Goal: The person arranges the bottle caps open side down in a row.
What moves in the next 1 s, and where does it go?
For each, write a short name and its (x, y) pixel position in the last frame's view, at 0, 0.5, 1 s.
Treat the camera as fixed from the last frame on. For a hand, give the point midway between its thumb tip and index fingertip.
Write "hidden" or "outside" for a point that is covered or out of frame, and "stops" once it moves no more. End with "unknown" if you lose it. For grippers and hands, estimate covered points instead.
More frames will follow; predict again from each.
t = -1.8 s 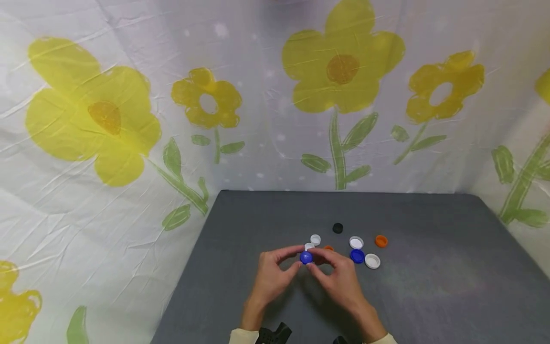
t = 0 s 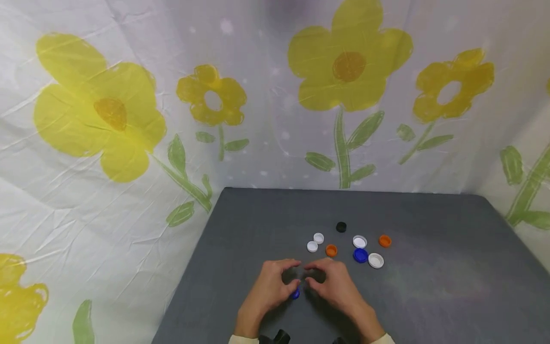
left hand: (295, 271) (308, 244) (307, 243)
right hand: (300, 273) (319, 247) (314, 244)

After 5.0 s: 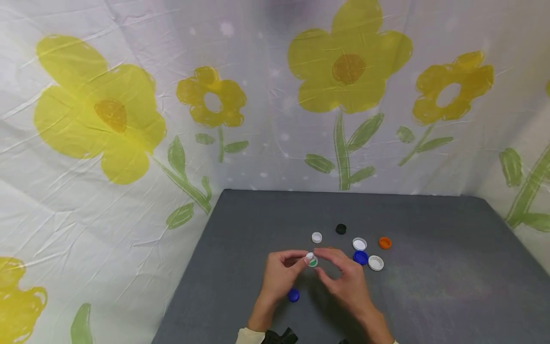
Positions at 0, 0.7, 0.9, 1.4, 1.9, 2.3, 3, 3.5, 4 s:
white bottle cap with green logo: (311, 259) (320, 267) (318, 274) (314, 292) (314, 300) stops
left hand: (306, 256) (313, 266) (312, 273) (309, 291) (309, 297) (309, 290) (318, 243) (322, 244) (323, 249)
right hand: (310, 260) (316, 266) (315, 276) (310, 293) (309, 300) (312, 296) (329, 247) stops

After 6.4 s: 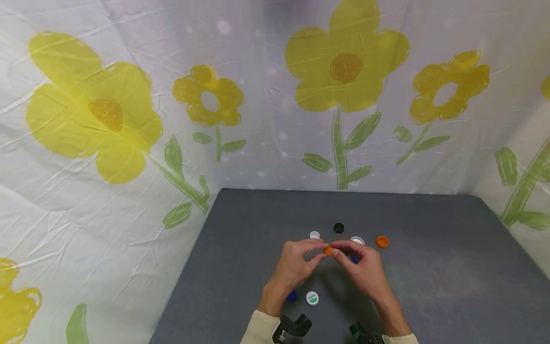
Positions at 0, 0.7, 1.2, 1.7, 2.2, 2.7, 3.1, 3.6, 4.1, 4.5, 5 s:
orange bottle cap: (329, 251) (324, 248) (332, 252) (340, 268) (336, 292) (336, 302) stops
left hand: (322, 250) (315, 247) (320, 247) (333, 266) (330, 291) (331, 300) (330, 298) (322, 271) (314, 252) (310, 242) (308, 235)
right hand: (326, 247) (325, 249) (329, 252) (337, 268) (332, 293) (333, 302) (333, 301) (336, 276) (331, 258) (328, 247) (322, 240)

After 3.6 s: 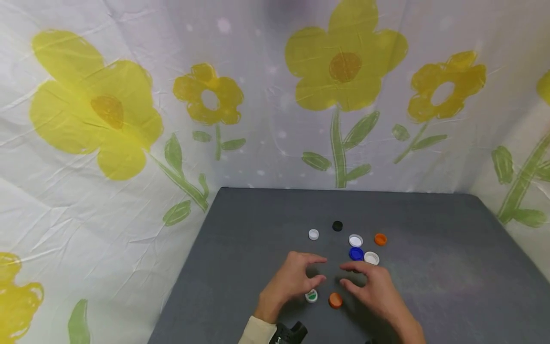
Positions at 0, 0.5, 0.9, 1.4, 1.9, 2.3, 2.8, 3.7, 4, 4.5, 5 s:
small plain white bottle cap: (314, 234) (314, 234) (314, 234) (314, 234) (314, 234) (314, 234) (314, 233) (314, 234) (315, 235) (318, 228) (322, 227)
left hand: (321, 268) (313, 250) (310, 240) (307, 232) (307, 228) (307, 230) (308, 232) (308, 232) (309, 233) (311, 226) (316, 225)
right hand: (335, 273) (330, 256) (327, 244) (321, 238) (316, 230) (313, 232) (313, 232) (312, 234) (312, 234) (315, 228) (319, 227)

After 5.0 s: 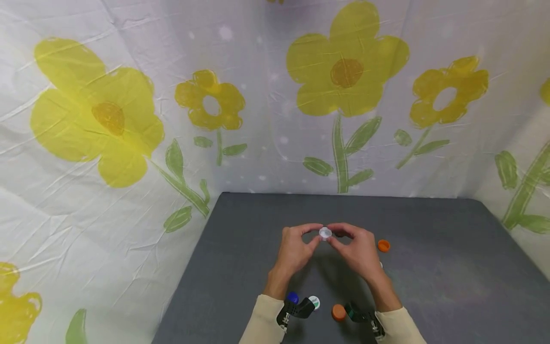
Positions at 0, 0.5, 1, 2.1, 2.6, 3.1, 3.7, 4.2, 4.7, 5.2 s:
small plain white bottle cap: (325, 233) (328, 240) (330, 257) (328, 269) (325, 268) (333, 266) (349, 270) (361, 281) (366, 295) (366, 302)
left hand: (318, 231) (320, 239) (322, 256) (321, 267) (317, 265) (326, 264) (342, 267) (355, 280) (359, 293) (360, 298)
right hand: (321, 233) (324, 240) (326, 257) (327, 264) (323, 268) (329, 267) (344, 269) (357, 281) (360, 293) (361, 300)

